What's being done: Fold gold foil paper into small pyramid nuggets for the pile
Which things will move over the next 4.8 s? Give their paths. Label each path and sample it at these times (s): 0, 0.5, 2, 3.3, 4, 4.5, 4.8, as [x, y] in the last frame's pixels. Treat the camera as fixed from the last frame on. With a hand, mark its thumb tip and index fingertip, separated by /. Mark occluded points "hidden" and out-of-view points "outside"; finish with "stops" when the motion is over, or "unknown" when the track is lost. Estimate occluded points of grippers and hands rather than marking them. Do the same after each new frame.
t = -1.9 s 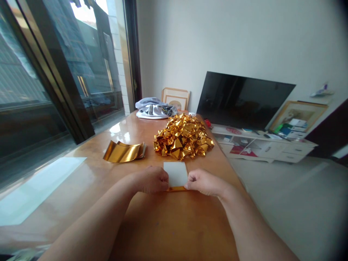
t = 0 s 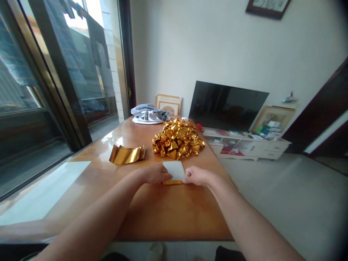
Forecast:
left hand: [171, 177]/[165, 185] [170, 181]/[164, 184] [171, 182]/[181, 185] [167, 185]/[173, 178] [165, 184]/[171, 178] [170, 184]/[170, 176] [170, 184]/[170, 176]
right hand: [184, 184]/[189, 182] [185, 181]/[189, 182] [194, 179]/[190, 179] [180, 182]/[184, 179] [171, 184]/[182, 177] [172, 185]/[181, 179] [176, 182]/[184, 178]

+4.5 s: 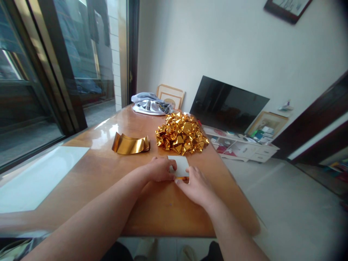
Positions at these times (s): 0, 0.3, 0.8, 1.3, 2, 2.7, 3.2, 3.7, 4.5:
gold foil sheet with white back: [179, 167] [180, 166] [180, 167] [181, 167] [184, 166] [183, 156] [187, 167] [186, 170] [184, 172]
left hand: [176, 179]/[175, 170] [175, 179]/[175, 171] [173, 179]/[174, 171] [172, 178]/[173, 172] [181, 157]/[174, 161] [183, 162]/[183, 161] [182, 175]/[184, 177] [181, 177]/[183, 179] [174, 179]/[176, 180]
right hand: [177, 180]/[186, 174] [181, 177]/[188, 174] [193, 176]/[199, 177] [196, 176]/[197, 176] [195, 176]/[197, 179] [191, 177]/[190, 179] [195, 181]/[194, 170] [194, 181]/[190, 182] [196, 181]/[194, 177]

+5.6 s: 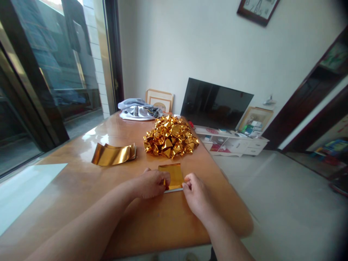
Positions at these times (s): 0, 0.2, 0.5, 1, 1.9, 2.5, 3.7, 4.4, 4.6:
left hand: [162, 187]/[166, 188] [162, 187]/[166, 188] [163, 187]/[168, 189] [163, 188]/[177, 192] stops
right hand: [186, 186]/[186, 183] [187, 186]/[186, 183] [187, 186]/[186, 184] [187, 186]/[187, 185] [171, 204]/[178, 191] [164, 207]/[174, 196] [139, 226]/[154, 200] [194, 197]/[190, 195] [195, 191]/[192, 191]

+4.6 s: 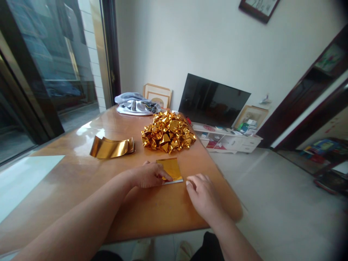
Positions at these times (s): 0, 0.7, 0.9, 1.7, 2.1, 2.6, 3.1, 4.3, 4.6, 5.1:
gold foil sheet with white back: [171, 170] [171, 167] [173, 164] [175, 159] [176, 160] [176, 172] [175, 173] stops
left hand: [163, 182]/[173, 184] [168, 170]/[169, 173] [166, 154]/[162, 160] [169, 165]/[169, 164] [163, 162]/[165, 162] [167, 178]/[167, 176] [168, 185]/[170, 186] [162, 177]/[163, 177] [161, 176]/[164, 177] [163, 178]/[169, 183]
right hand: [191, 183]/[188, 183] [183, 176]/[181, 180] [187, 171]/[185, 174] [172, 175]/[169, 171] [185, 162]/[177, 165] [187, 166]/[191, 158] [181, 186]/[178, 188] [183, 179]/[182, 181] stops

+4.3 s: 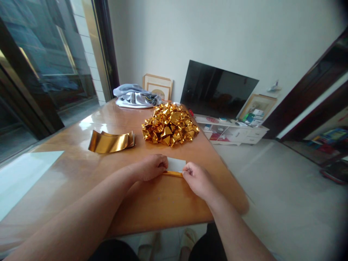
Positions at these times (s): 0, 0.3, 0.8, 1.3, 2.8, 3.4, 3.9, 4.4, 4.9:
gold foil sheet with white back: [175, 167] [176, 167] [177, 168] [177, 169] [182, 148] [182, 162] [183, 187] [183, 175] [182, 166]
left hand: [164, 170]/[165, 171] [163, 170]/[166, 170] [165, 172]/[171, 177] [165, 170]/[172, 169] [176, 164]/[176, 160] [170, 165]/[169, 164] [165, 173]/[172, 176] [168, 177]/[168, 179] [170, 173]/[164, 177]
right hand: [185, 173]/[185, 175] [185, 173]/[185, 174] [184, 172]/[185, 175] [184, 171]/[187, 174] [178, 164]/[180, 167] [191, 169]/[189, 170] [195, 181]/[189, 181] [194, 180]/[193, 185] [192, 175]/[197, 181]

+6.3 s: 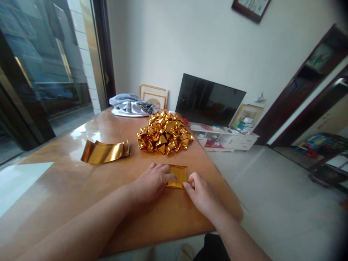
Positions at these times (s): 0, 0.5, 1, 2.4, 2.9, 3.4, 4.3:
gold foil sheet with white back: [177, 176] [178, 176] [178, 177] [175, 175] [174, 175] [173, 174] [171, 173]
left hand: [167, 183]/[176, 184] [168, 188]/[180, 191] [168, 187]/[180, 190] [166, 184]/[172, 187] [167, 185]/[172, 186] [166, 185]/[170, 184] [163, 182]/[168, 185]
right hand: [188, 184]/[191, 185] [188, 183]/[191, 185] [189, 190]/[185, 185] [180, 187]/[180, 184] [178, 187]/[179, 185] [171, 186]/[174, 185] [166, 186]/[168, 179]

